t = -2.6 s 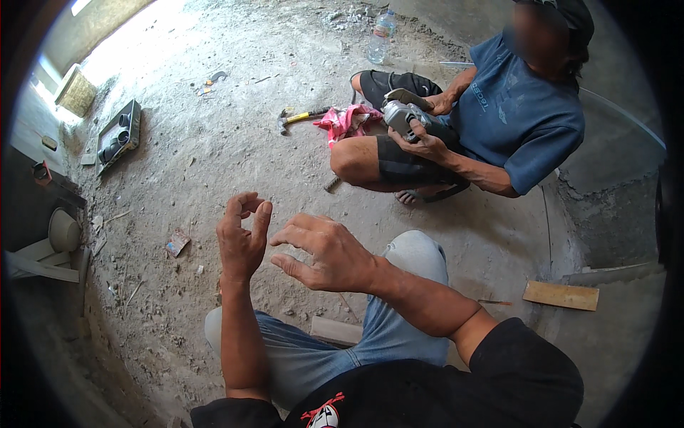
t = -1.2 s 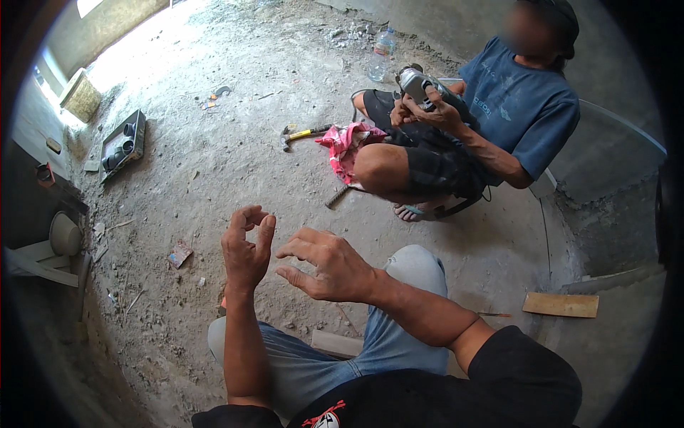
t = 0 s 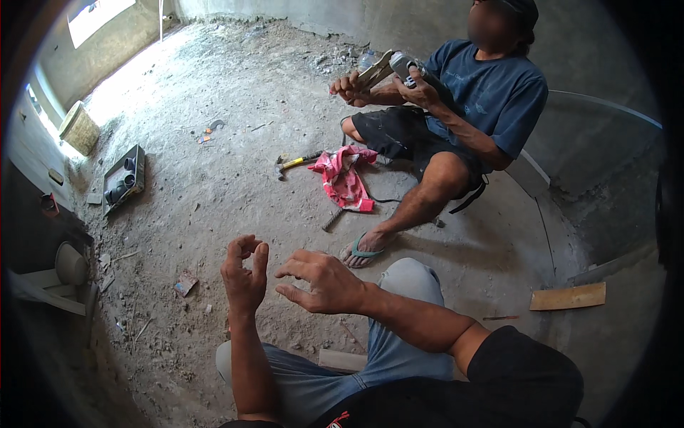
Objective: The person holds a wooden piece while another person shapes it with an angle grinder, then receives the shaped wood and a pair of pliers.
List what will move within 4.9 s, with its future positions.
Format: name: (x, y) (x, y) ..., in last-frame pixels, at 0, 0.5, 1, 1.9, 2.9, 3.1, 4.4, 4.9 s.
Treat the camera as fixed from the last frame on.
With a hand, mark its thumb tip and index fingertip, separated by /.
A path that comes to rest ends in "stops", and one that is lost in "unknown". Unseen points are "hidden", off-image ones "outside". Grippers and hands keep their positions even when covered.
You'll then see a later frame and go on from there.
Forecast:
metal locking pliers: (372, 74) (372, 74) (372, 74) (372, 74) (365, 65) (366, 73) (391, 51) (387, 63)
left hand: (263, 246)/(252, 238) (261, 247)/(252, 239) (257, 251)/(248, 244) (286, 356)/(274, 352) (339, 135)/(348, 128) (342, 138)/(349, 129) (360, 125)/(349, 127) (360, 127)/(354, 131)
right hand: (282, 290)/(281, 274) (282, 287)/(281, 273) (281, 288)/(280, 273) (330, 334)/(338, 315) (328, 129)/(332, 133) (298, 135)/(319, 143) (327, 108)/(342, 126) (326, 118)/(343, 134)

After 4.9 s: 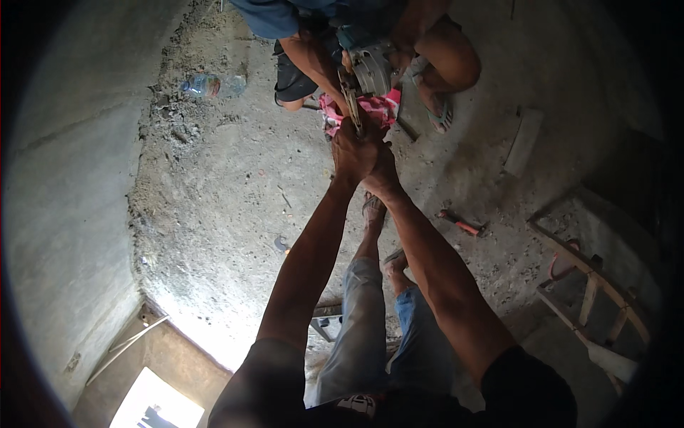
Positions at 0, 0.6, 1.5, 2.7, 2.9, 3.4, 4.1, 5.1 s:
metal locking pliers: (352, 106) (357, 103) (368, 99) (364, 103) (359, 107) (358, 111) (358, 102) (382, 113)
left hand: (371, 122)/(365, 125) (385, 121)/(369, 115) (383, 119)/(374, 116) (390, 125)/(379, 123) (383, 121)/(381, 127) (381, 123)/(380, 121) (382, 124)/(372, 124) (399, 136)/(385, 129)
right hand: (341, 155)/(356, 133) (349, 148)/(362, 125) (361, 152)/(371, 137) (362, 162)/(372, 148) (357, 159)/(371, 146) (353, 159)/(363, 145) (352, 161)/(361, 148) (373, 173)/(378, 164)

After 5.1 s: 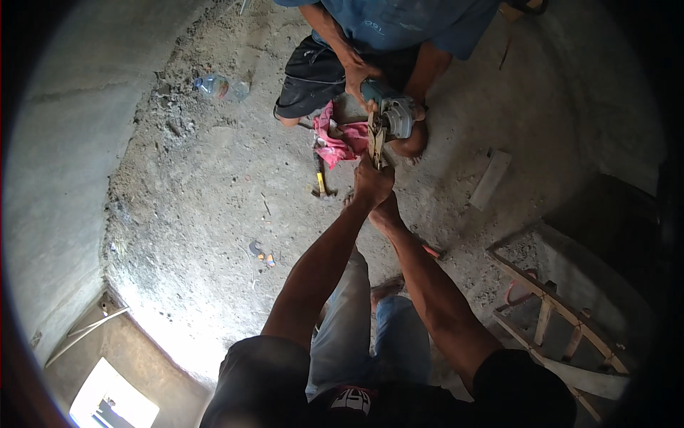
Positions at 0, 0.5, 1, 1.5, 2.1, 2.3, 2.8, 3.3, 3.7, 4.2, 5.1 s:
metal locking pliers: (377, 144) (388, 146) (388, 161) (418, 225) (406, 236) (400, 234) (396, 236) (395, 231) (394, 233) (391, 233) (368, 221)
left hand: (387, 166)/(376, 157) (396, 172)/(383, 168) (411, 194)/(403, 194) (441, 246)/(419, 248) (430, 264)/(399, 268) (424, 261)/(394, 268) (415, 262)/(402, 255) (414, 257)/(382, 258) (401, 260)/(390, 257) (388, 267)/(384, 246) (372, 236)/(375, 240)
right hand: (358, 192)/(362, 185) (368, 201)/(373, 199) (385, 233)/(391, 231) (405, 273)/(410, 258) (398, 296)/(392, 282) (393, 295)/(388, 280) (386, 296)/(381, 281) (382, 295)/(377, 280) (387, 303)/(380, 290) (385, 305)/(375, 285) (377, 282)/(376, 250)

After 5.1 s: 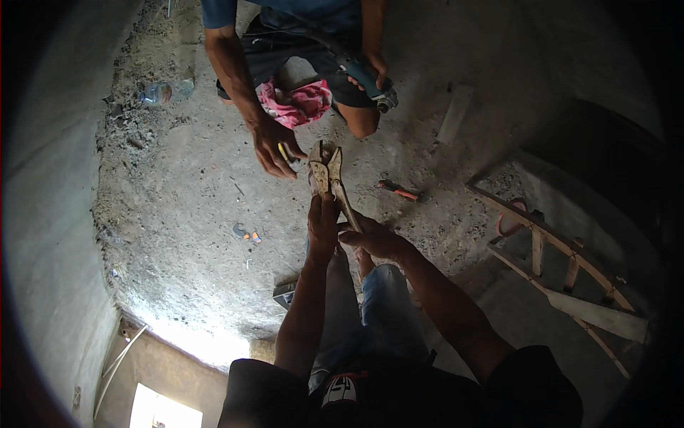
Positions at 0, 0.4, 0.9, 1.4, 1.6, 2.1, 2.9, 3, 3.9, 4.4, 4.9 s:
metal locking pliers: (328, 180) (334, 180) (307, 169) (275, 104) stops
left hand: (327, 195)/(333, 198) (328, 191)/(335, 198) (292, 171)/(308, 159) (262, 204)/(265, 192) (277, 226)/(278, 216) (312, 293)/(309, 284) (358, 234)/(354, 223) (363, 223)/(360, 212) (372, 237)/(368, 217) (373, 252)/(367, 233) (375, 253)/(370, 233)
right hand: (341, 238)/(337, 207) (350, 239)/(343, 214) (333, 215)/(323, 187) (325, 155)/(340, 119) (360, 183)/(367, 161) (402, 263)/(405, 248) (360, 264)/(364, 257) (356, 257)/(359, 250) (312, 188)/(309, 174) (302, 191)/(300, 165) (306, 174)/(315, 151)

